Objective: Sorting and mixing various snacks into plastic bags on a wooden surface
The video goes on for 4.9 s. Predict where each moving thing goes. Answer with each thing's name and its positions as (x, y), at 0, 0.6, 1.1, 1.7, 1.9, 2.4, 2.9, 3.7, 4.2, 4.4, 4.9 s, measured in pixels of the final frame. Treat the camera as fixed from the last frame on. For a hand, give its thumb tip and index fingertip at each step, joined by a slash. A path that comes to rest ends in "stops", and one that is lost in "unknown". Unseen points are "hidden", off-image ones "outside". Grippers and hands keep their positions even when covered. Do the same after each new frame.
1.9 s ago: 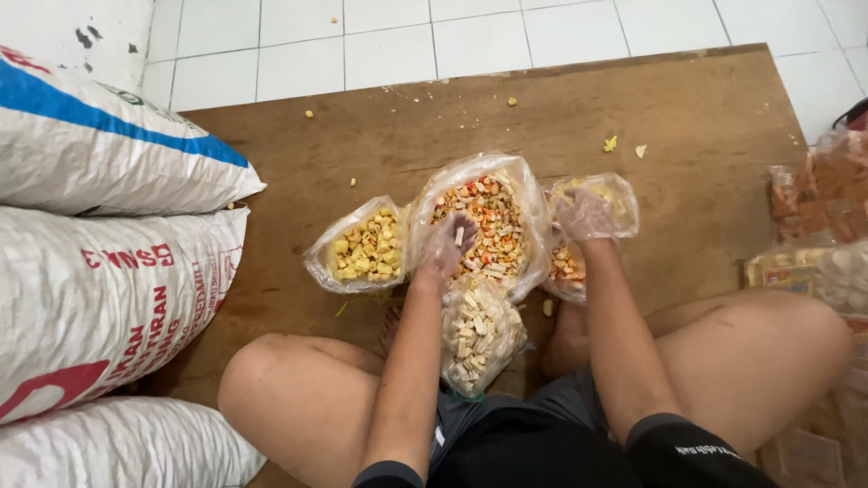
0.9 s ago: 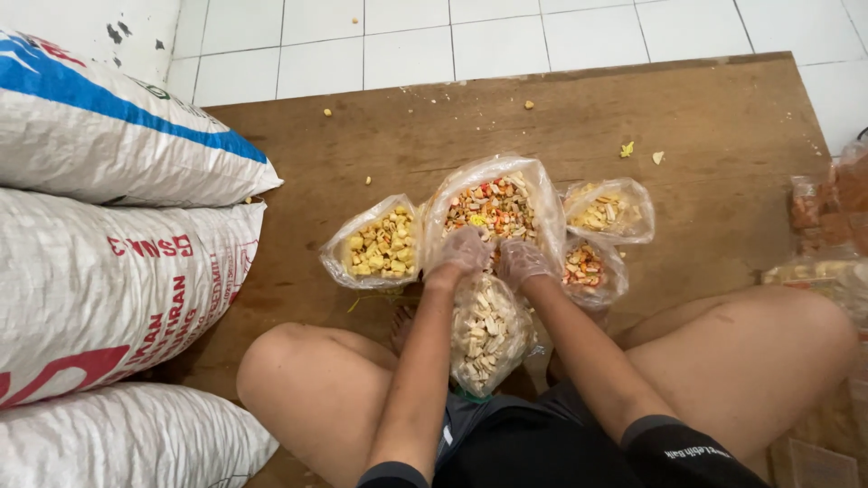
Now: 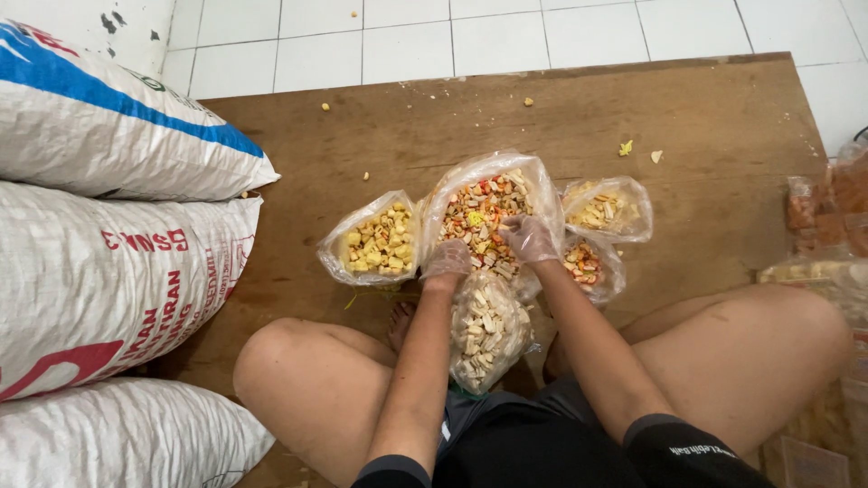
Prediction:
pale yellow snack piece: (503, 228) (494, 195) (553, 196) hidden hidden hidden hidden hidden hidden hidden hidden
left hand: (460, 258)/(462, 264) (462, 255)/(466, 264) (463, 259)/(466, 266) (467, 257)/(464, 265) (465, 256)/(465, 264) (461, 259)/(463, 266) (464, 257)/(466, 265) (468, 256)/(470, 264) (466, 255)/(468, 260) (461, 248)/(466, 257) (486, 252)/(488, 241)
right hand: (497, 237)/(502, 227) (505, 199)/(496, 183) (557, 203)/(557, 192) (590, 241)/(591, 246) (592, 202)/(591, 210) (548, 184)/(544, 160) (600, 242)/(579, 225) (602, 201)/(603, 203) (553, 191)/(548, 196) (489, 208)/(484, 205) (491, 223)/(492, 214)

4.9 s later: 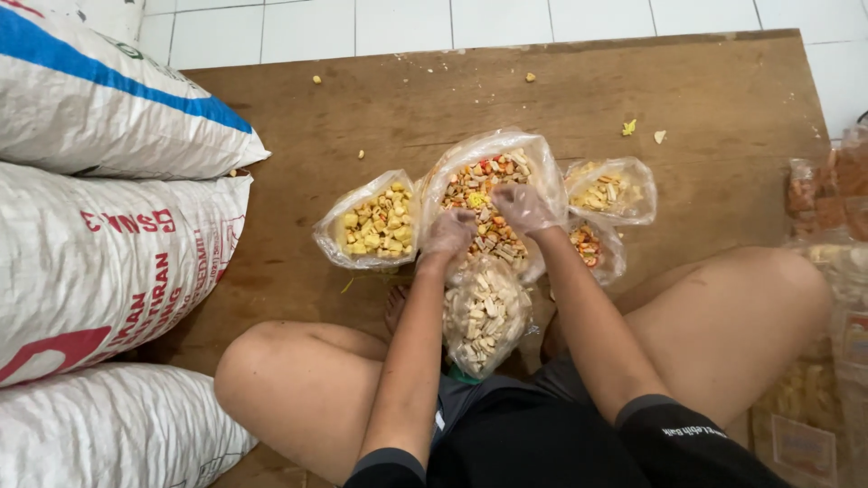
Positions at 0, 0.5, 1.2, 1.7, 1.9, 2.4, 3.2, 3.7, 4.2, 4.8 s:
left hand: (483, 234)/(485, 223) (472, 189)/(470, 174) (575, 212)/(573, 190) (470, 243)/(467, 240) (469, 244)/(460, 245) (462, 239)/(459, 244) (462, 240)/(456, 241) (500, 184)/(494, 174) (596, 215)/(592, 204) (469, 241)/(468, 248)
right hand: (489, 205)/(489, 196) (503, 253)/(509, 242) (506, 248)/(509, 244) (501, 228)/(502, 221) (503, 197)/(510, 187) (548, 196)/(543, 177) (539, 206)/(544, 199) (514, 226)/(510, 220) (507, 246)/(508, 231) (506, 214)/(515, 203)

